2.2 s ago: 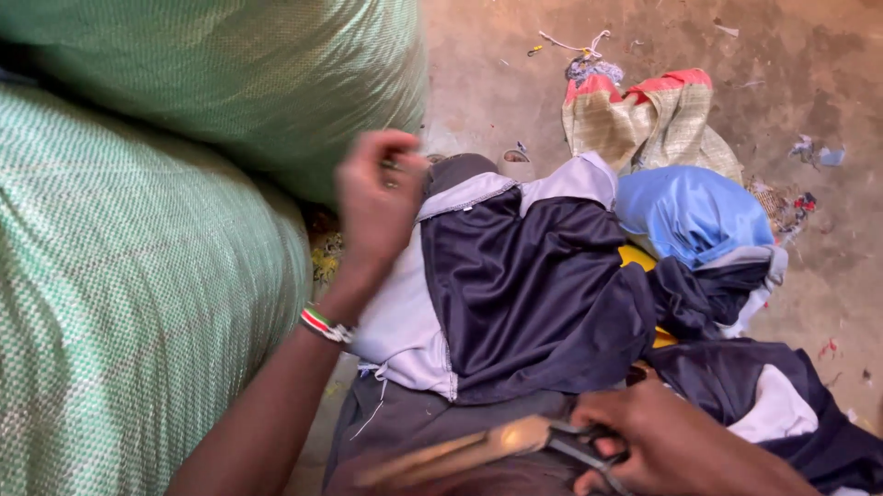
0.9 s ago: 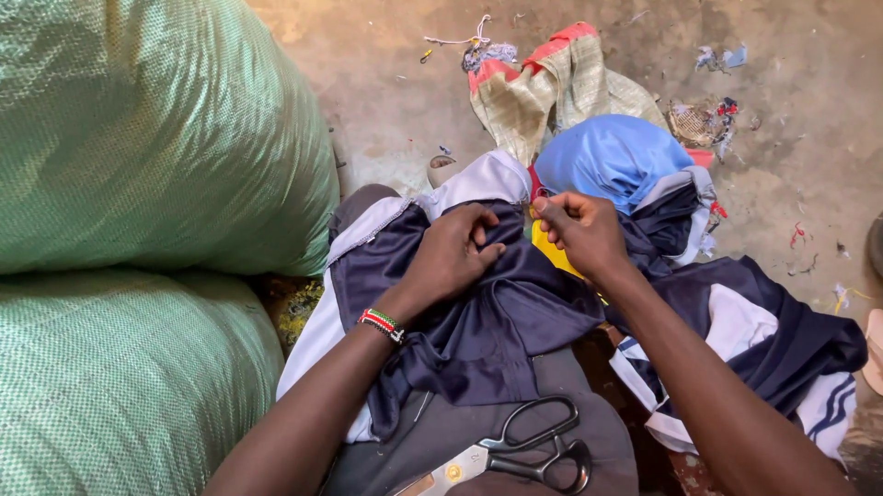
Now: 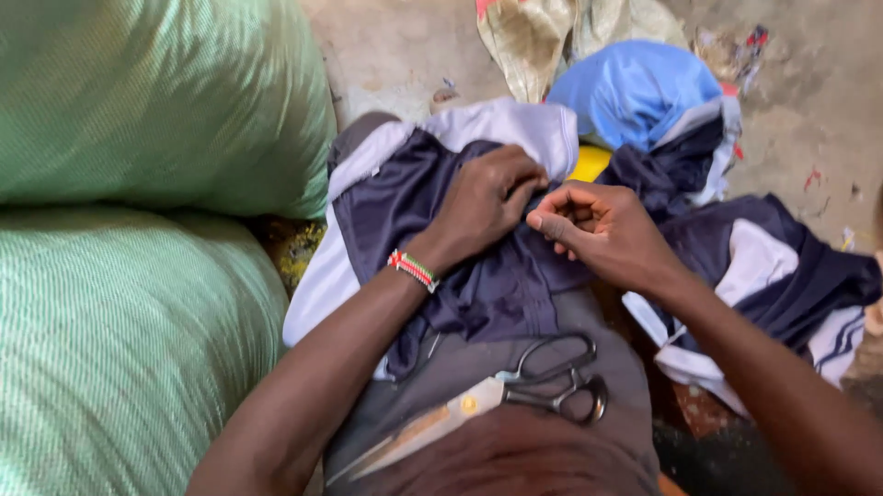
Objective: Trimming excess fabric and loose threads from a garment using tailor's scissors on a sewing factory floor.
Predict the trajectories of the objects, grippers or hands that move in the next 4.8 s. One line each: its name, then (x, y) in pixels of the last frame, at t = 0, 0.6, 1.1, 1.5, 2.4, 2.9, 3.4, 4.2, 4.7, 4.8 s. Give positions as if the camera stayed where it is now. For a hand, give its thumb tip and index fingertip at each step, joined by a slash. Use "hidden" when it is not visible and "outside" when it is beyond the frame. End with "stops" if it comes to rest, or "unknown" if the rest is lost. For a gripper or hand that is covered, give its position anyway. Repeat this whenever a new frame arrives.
black-handled tailor's scissors: (476, 401) (480, 409) (696, 253) (689, 219) (672, 199) (666, 201) (566, 356) (483, 397) stops
navy and white jersey with stripes: (448, 248) (467, 262) (446, 252) (454, 260) (457, 268) (459, 269) (483, 268) (508, 262) (402, 264) (361, 266)
left hand: (541, 180)/(546, 178) (535, 192)/(541, 194) (523, 182)/(529, 185) (528, 180)/(531, 181) (532, 186)/(536, 179) (528, 185)/(535, 183) (229, 92)/(258, 141) (544, 219)/(541, 222) (572, 172)/(616, 128) (513, 136)/(520, 105)
right hand: (538, 222)/(538, 222) (582, 415)/(553, 403) (724, 356)/(793, 307) (710, 307)/(791, 275) (750, 265)/(795, 246) (752, 266)/(788, 246) (631, 439)/(657, 388) (604, 307)/(573, 281) (476, 294)/(482, 296) (493, 263)/(498, 263)

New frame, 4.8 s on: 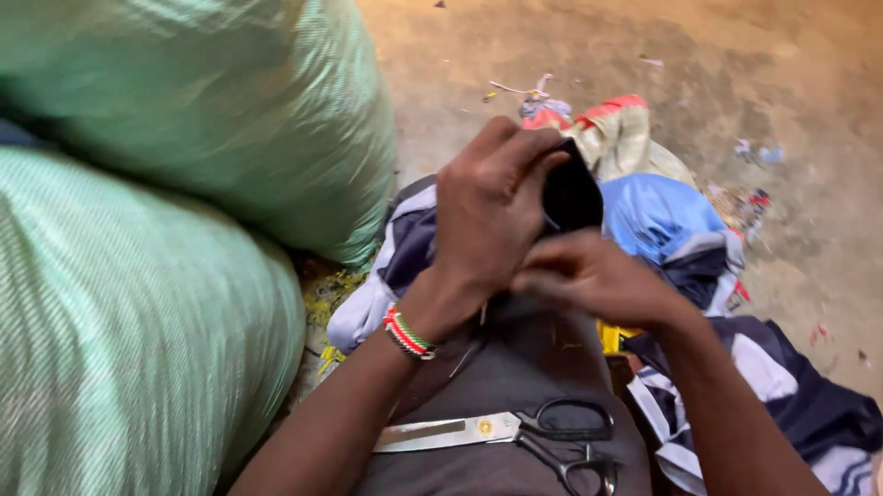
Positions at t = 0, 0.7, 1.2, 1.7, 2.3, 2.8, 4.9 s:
navy and white jersey with stripes: (435, 241) (540, 268) (592, 210) (560, 182) (562, 222) (491, 262) outside
left hand: (566, 164)/(575, 143) (787, 385)/(765, 369) (809, 377)/(779, 364) (565, 328)/(556, 328) (773, 427)/(716, 432) (324, 148)/(331, 164) (583, 205)/(583, 204)
right hand: (526, 276)/(527, 282) (641, 173)/(625, 165) (733, 255)/(710, 240) (771, 286)/(740, 265) (793, 275)/(758, 246) (711, 322)/(673, 293) outside

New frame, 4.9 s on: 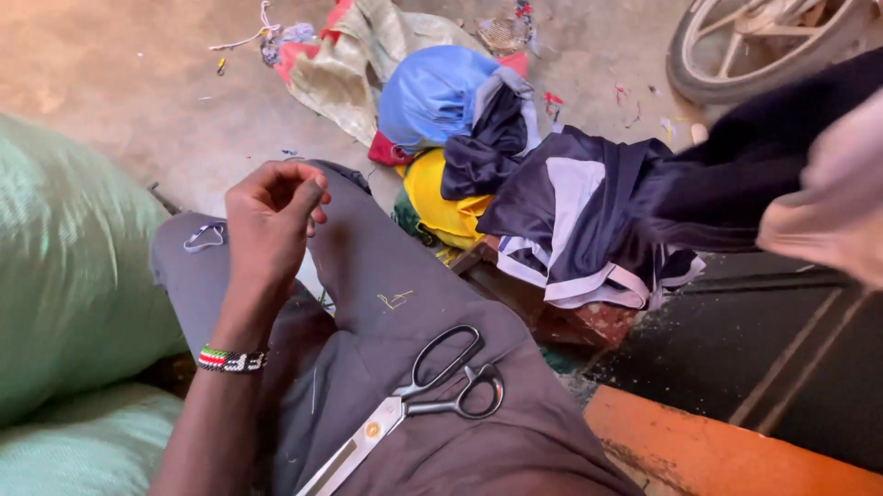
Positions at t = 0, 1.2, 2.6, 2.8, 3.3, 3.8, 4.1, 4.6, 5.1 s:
black-handled tailor's scissors: (378, 424) (378, 424) (264, 223) (142, 145) outside (317, 170) (333, 173) (295, 195) (300, 178)
navy and white jersey with stripes: (773, 172) (553, 222) stops
navy garment with pale trim: (490, 138) (343, 41) (224, 291) (219, 285) (268, 172) (241, 255) (228, 257) (210, 258) (232, 249)
left hand: (319, 177)/(319, 176) (226, 133)/(225, 106) (152, 322)/(125, 305) (142, 276)/(109, 254) (92, 247)/(75, 226) (150, 363)/(99, 358) (207, 333)/(172, 317) (305, 253)/(318, 260) (198, 258)/(189, 257)
right hand: (794, 180)/(802, 141) (354, 155)/(334, 157) (325, 332)/(305, 266) (193, 277)/(204, 230) (373, 75)/(379, 39) (349, 244)/(344, 220) (357, 246)/(355, 220) (305, 288)/(315, 245) (315, 259)/(320, 227)

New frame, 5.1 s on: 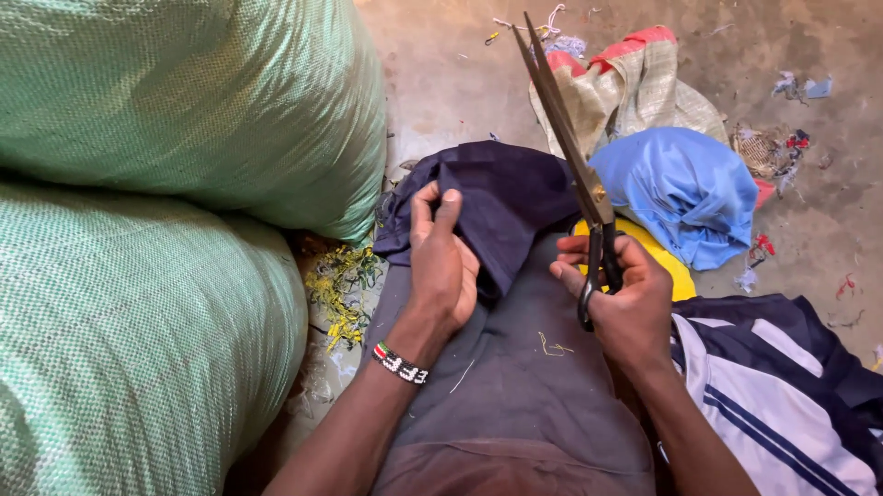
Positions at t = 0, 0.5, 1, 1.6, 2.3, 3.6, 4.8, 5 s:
black-handled tailor's scissors: (593, 196) (585, 187) (573, 162) (504, 167) (494, 165) (548, 302) (554, 217) (547, 215)
navy garment with pale trim: (483, 207) (482, 217) (468, 194) (461, 179) (457, 180) (458, 179) (449, 179) (444, 177)
left hand: (459, 197)/(451, 190) (500, 286)/(507, 236) (367, 147)/(374, 141) (455, 232)/(447, 199) (475, 249)/(485, 222) (402, 206)/(405, 198) (396, 219)/(397, 226) (392, 225)/(398, 232)
right hand: (551, 266)/(575, 244) (555, 257)/(573, 245) (543, 242)/(560, 229) (493, 247)/(508, 228) (493, 243)/(509, 234) (597, 346)/(617, 362) (656, 262)/(650, 237) (651, 255)/(646, 226)

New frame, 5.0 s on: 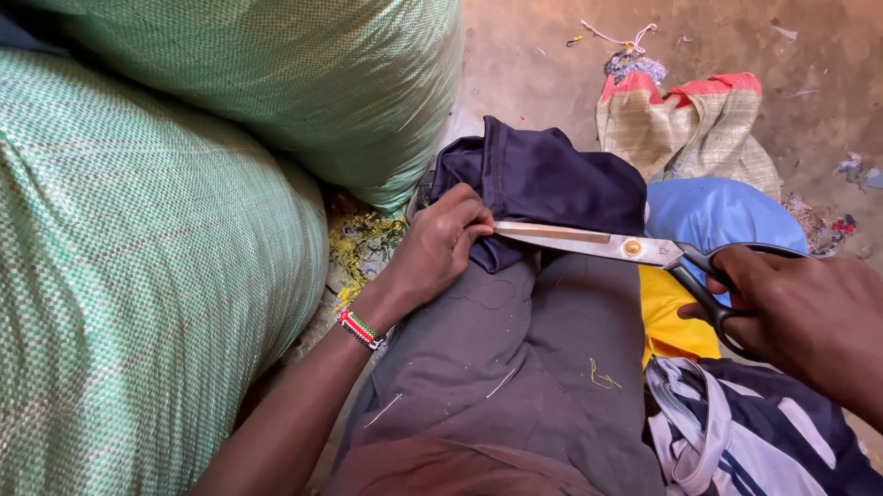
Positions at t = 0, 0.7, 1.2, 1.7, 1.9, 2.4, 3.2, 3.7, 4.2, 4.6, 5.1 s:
black-handled tailor's scissors: (632, 248) (670, 247) (614, 237) (634, 224) (654, 232) (543, 165) (755, 117) (578, 175) (602, 163) (602, 165) (656, 239)
navy garment with pale trim: (542, 183) (545, 183) (543, 185) (537, 197) (537, 197) (561, 197) (596, 211) (560, 219) (557, 209) (556, 211) (550, 217)
left hand: (481, 220)/(487, 229) (496, 205)/(500, 213) (482, 208)/(489, 215) (431, 197)/(438, 203) (370, 216)/(379, 217) (481, 211)/(506, 183) (571, 170)/(580, 160) (535, 210)/(551, 202) (540, 236)/(541, 220) (522, 210)/(526, 215) (520, 200)/(518, 210)
right hand: (731, 317)/(733, 286) (713, 318)/(784, 314) (670, 296)/(722, 276) (673, 291)/(718, 289) (667, 310)/(734, 305) (506, 254)/(547, 241) (665, 212)/(689, 206) (549, 243)/(576, 250) (567, 232)/(583, 240) (569, 231)/(584, 239) (646, 317)/(693, 307)

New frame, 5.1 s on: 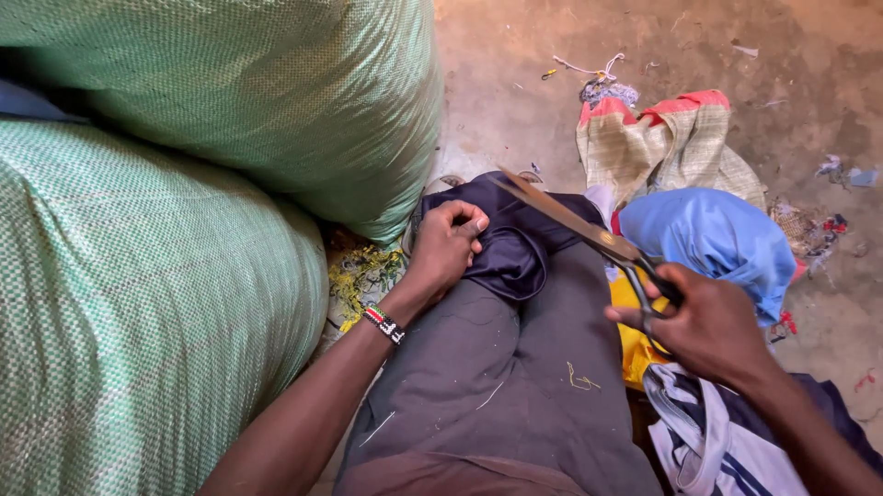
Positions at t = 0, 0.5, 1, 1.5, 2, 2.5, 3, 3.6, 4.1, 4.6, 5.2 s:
black-handled tailor's scissors: (611, 244) (628, 269) (643, 265) (645, 272) (605, 261) (590, 264) (514, 178) (627, 253) (631, 286) (646, 334) (649, 353)
navy garment with pale trim: (513, 231) (525, 233) (520, 228) (519, 231) (510, 225) (514, 224) (494, 234) (529, 245) (525, 247) (520, 243) (530, 242)
left hand: (486, 218)/(484, 228) (490, 223)/(493, 231) (469, 245)/(482, 237) (467, 257)/(481, 260) (455, 239)/(464, 249) (449, 249)/(468, 249) (418, 227)/(412, 235) (500, 280)/(483, 269) (583, 311)/(562, 286) (578, 309)/(559, 264) (592, 318)/(569, 276)
right hand: (610, 317)/(653, 305) (668, 354)/(736, 330) (700, 338)/(750, 332) (692, 343)/(749, 341) (654, 337)/(708, 323) (691, 325)/(698, 298) (512, 254)/(548, 240) (584, 327)/(609, 312) (588, 356)/(611, 343) (637, 435)/(687, 420) (638, 454)/(699, 434)

